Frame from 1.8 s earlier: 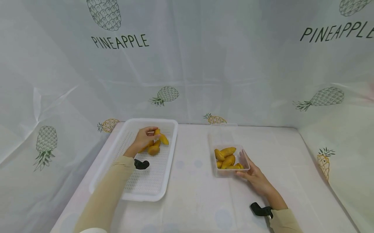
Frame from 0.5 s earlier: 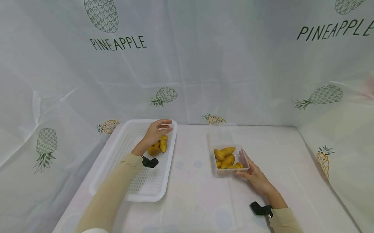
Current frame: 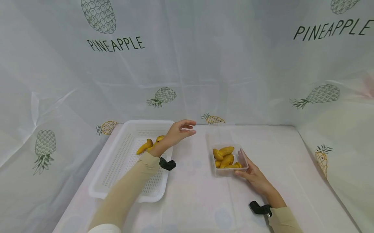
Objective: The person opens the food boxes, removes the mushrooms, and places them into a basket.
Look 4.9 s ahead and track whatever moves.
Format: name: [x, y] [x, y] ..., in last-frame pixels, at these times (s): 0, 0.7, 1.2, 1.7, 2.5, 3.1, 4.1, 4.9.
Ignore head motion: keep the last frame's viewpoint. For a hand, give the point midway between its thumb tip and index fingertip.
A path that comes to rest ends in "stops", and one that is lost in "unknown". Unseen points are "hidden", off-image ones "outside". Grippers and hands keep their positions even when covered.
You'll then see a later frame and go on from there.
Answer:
left hand: [196, 128] [231, 152] [237, 163] [238, 167] [238, 168] [237, 164] [237, 163] [236, 159]

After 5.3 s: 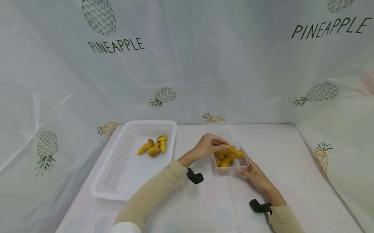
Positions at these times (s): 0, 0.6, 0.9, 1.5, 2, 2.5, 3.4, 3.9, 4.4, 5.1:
yellow mushroom with slender stem: [236, 152] [213, 135] [197, 131] [163, 126] [149, 128] [144, 134] [143, 139] [141, 140] [137, 143] [137, 143]
left hand: [231, 148] [205, 132] [188, 128] [153, 125] [140, 130] [135, 136] [134, 143] [138, 139] [153, 129] [192, 127]

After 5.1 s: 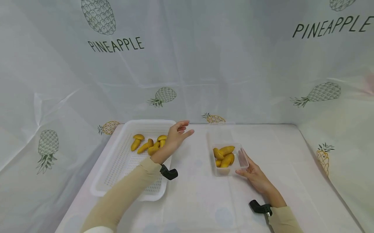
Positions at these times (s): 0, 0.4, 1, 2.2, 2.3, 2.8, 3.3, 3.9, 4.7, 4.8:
left hand: [192, 127] [214, 134] [231, 147] [234, 151] [234, 151] [234, 150] [234, 152] stops

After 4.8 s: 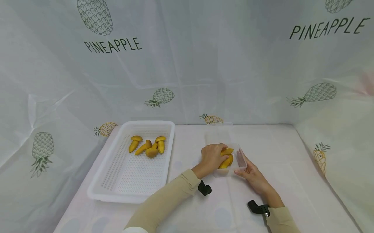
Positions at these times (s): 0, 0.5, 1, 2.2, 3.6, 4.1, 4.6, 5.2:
yellow mushroom with thick tapered stem: [227, 151] [227, 152] [228, 153] [231, 151] [180, 127] [158, 133] [157, 144] [159, 156]
left hand: [230, 154] [230, 153] [231, 154] [237, 153] [184, 124] [160, 131] [158, 143] [161, 155]

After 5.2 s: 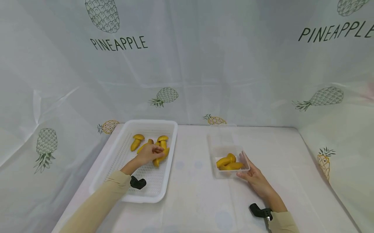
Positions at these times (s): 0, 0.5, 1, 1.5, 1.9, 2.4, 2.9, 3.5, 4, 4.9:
left hand: [164, 154] [163, 156] [164, 148] [180, 135] [202, 136] [226, 146] [238, 157] [242, 164] [241, 166] [244, 168]

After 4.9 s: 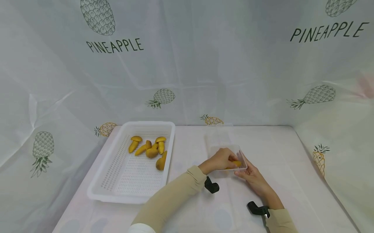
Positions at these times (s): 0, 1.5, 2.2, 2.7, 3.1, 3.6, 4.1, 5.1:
yellow mushroom with long curved stem: [234, 164] [222, 146] [184, 138] [159, 140] [150, 150] [147, 159] [145, 167] [144, 165]
left hand: [241, 166] [231, 144] [191, 133] [165, 136] [155, 146] [153, 156] [152, 164] [159, 146]

